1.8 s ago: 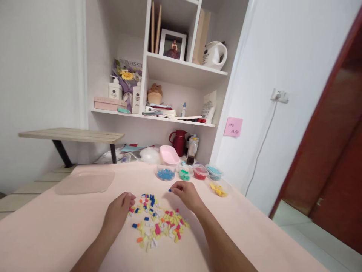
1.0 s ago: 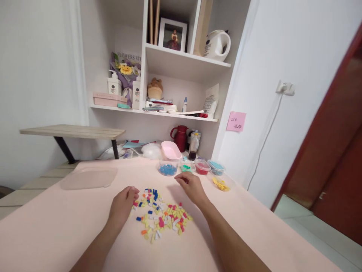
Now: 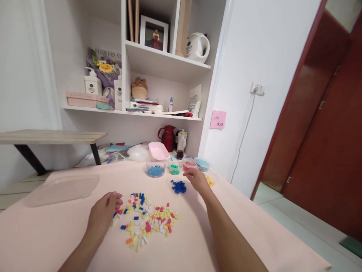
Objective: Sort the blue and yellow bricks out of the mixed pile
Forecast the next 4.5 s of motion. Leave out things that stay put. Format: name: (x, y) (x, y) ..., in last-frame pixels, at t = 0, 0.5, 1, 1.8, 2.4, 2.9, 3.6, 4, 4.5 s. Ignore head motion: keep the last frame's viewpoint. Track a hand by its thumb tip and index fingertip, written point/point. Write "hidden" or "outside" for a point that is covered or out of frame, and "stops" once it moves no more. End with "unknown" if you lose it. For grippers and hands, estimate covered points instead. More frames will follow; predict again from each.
small dark blue brick: hidden hidden hidden hidden (141, 212) (155, 189) (182, 177) hidden hidden
right hand: (189, 176)/(183, 176) (187, 178)/(180, 177) (194, 164)/(193, 160) (146, 212)/(138, 209) (144, 213)/(138, 212) (158, 191)/(156, 190) (184, 178)/(181, 178) (156, 190)/(151, 192) (145, 219)/(141, 216)

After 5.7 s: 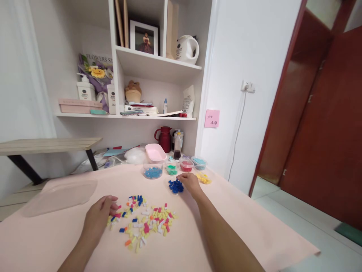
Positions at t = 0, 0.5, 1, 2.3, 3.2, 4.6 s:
small dark blue brick: (135, 220) (135, 220) (134, 222) (175, 179) hidden hidden
small dark blue brick: (122, 230) (122, 230) (122, 230) (122, 230) (123, 231) (178, 172)
right hand: (178, 177)/(177, 180) (148, 194)/(143, 197) (138, 219)/(128, 220) (177, 180)/(175, 181) (123, 225)/(118, 229) (179, 172)/(176, 173)

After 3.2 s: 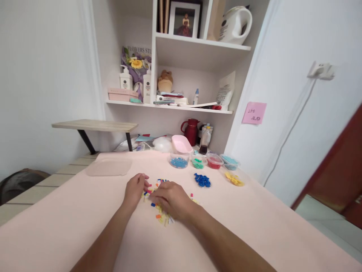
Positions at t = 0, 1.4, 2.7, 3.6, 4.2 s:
small dark blue brick: (153, 204) (206, 164) hidden hidden hidden
small dark blue brick: hidden hidden hidden (160, 195) (203, 169)
right hand: (155, 199)/(150, 201) (208, 165)/(204, 165) (166, 188)/(161, 188) (163, 197)/(159, 196) (204, 168)/(202, 170)

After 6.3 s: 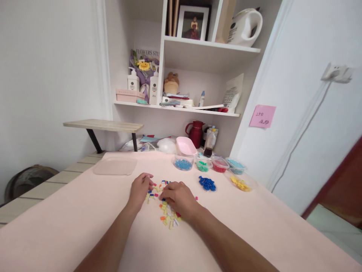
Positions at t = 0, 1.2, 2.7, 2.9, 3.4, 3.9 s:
small dark blue brick: (162, 199) (208, 172) hidden hidden hidden hidden
small dark blue brick: hidden hidden hidden (158, 191) (169, 193) (166, 195)
left hand: (151, 178)/(153, 178) (152, 175)/(152, 176) (149, 180)/(150, 186) (161, 185)/(159, 193) (164, 186)/(169, 187) (151, 182)/(156, 179)
right hand: (167, 199)/(160, 201) (210, 173)/(207, 173) (182, 180)/(177, 180) (181, 180)/(176, 180) (177, 186)/(173, 187) (171, 195)/(168, 194)

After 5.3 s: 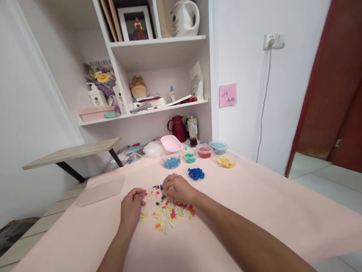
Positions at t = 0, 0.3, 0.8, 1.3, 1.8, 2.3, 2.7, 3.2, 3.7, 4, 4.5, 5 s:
small dark blue brick: (163, 196) (189, 164) (192, 167) hidden hidden hidden hidden hidden hidden hidden hidden hidden
small dark blue brick: (157, 203) (157, 203) (157, 203) (157, 203) (157, 203) (159, 204) (158, 197) (194, 158) (195, 165) (196, 169) hidden hidden
right hand: (165, 193)/(164, 195) (192, 162)/(190, 164) (195, 165)/(194, 167) (175, 172)/(171, 174) (159, 200)/(155, 202) (162, 205)/(157, 207) (162, 200)/(157, 199) (194, 158)/(194, 159) (198, 164)/(196, 166) (199, 168)/(197, 169) (199, 162)/(195, 162) (200, 171)/(192, 171)

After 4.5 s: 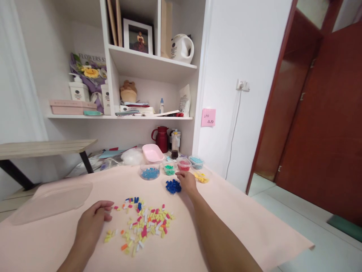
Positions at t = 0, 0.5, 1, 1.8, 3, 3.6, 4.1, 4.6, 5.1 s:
long dark blue brick piece: hidden hidden hidden (139, 207) (142, 209) (141, 203) (134, 204) stops
left hand: (106, 210)/(111, 204) (105, 210)/(111, 205) (106, 211)/(112, 204) (105, 212)/(112, 206) (106, 213)/(114, 208) (117, 204)/(121, 199) (132, 210)/(134, 204) (131, 208)/(133, 208) (131, 207)/(131, 205)
right hand: (179, 176)/(175, 175) (178, 185)/(171, 184) (176, 175)/(174, 171) (169, 171)/(165, 172) (148, 204)/(141, 205) (146, 204)/(141, 204) (140, 204)/(134, 206) (137, 208)/(133, 208) (138, 205)/(138, 214)

